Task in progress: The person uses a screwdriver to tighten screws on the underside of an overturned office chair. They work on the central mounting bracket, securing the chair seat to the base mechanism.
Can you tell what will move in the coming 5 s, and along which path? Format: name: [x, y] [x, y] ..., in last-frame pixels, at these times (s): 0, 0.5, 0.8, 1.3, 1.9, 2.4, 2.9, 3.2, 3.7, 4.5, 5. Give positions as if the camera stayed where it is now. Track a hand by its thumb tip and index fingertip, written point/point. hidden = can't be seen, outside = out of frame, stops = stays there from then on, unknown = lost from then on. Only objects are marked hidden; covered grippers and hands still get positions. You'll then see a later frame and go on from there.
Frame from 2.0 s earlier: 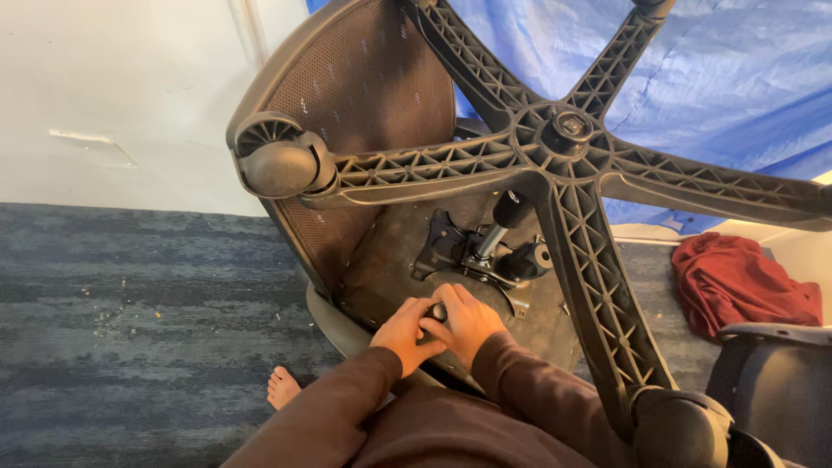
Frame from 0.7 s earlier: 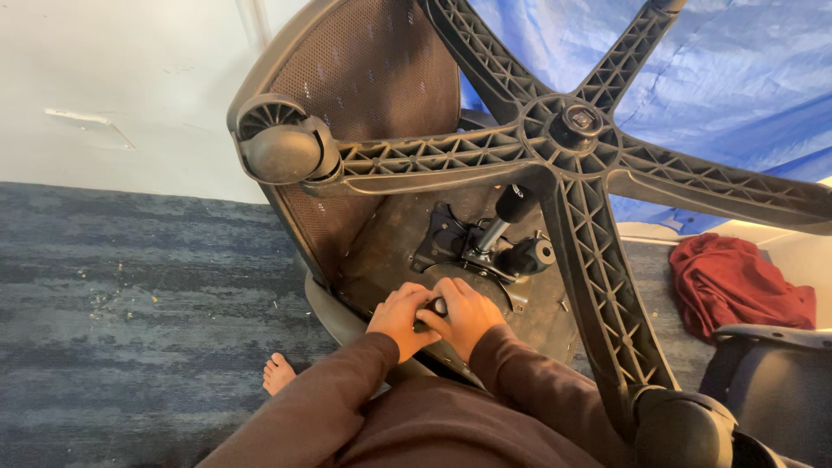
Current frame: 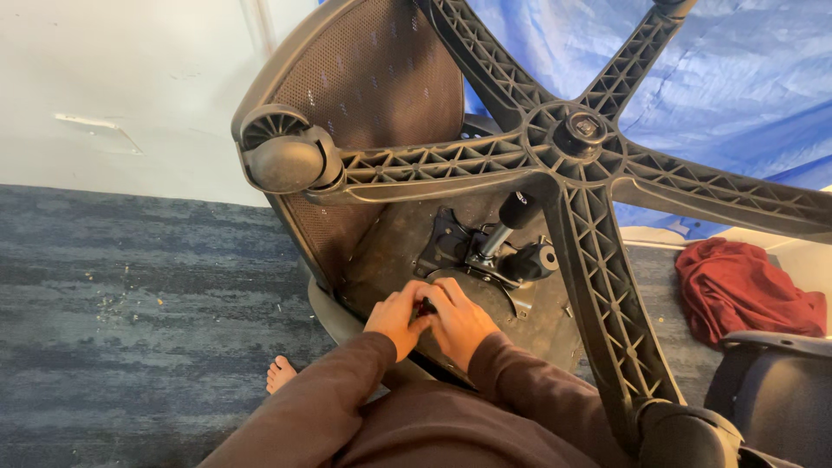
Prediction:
left hand: [428, 320]/[426, 292] [433, 332]/[428, 295] [431, 324]/[427, 298] [435, 333]/[435, 304] [426, 324]/[427, 297] [433, 339]/[435, 304] [433, 334]/[435, 309] [438, 341]/[440, 305] [436, 329]/[435, 305] [430, 323]/[433, 288] [434, 323]/[437, 295]
right hand: [428, 320]/[419, 295] [425, 321]/[424, 296] [427, 320]/[422, 296] [425, 327]/[435, 306] [429, 324]/[418, 299] [424, 326]/[433, 303] [428, 326]/[431, 305] [429, 328]/[436, 307] [426, 334]/[426, 305] [432, 329]/[422, 301] [430, 316]/[435, 296]

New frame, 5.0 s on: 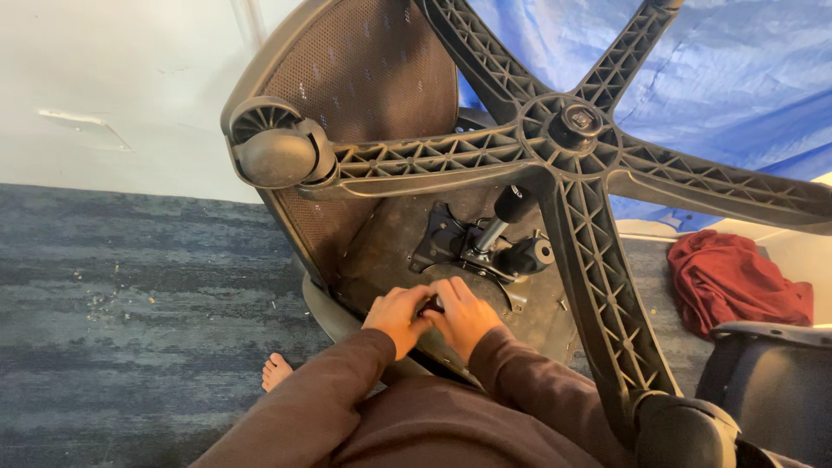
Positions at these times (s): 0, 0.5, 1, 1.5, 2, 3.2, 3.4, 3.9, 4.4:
left hand: [431, 320]/[434, 292] [432, 331]/[437, 305] [430, 330]/[438, 307] [434, 315]/[440, 289] [440, 332]/[440, 300] [437, 331]/[437, 295] [430, 321]/[434, 297] [432, 323]/[433, 292] [437, 340]/[434, 306]

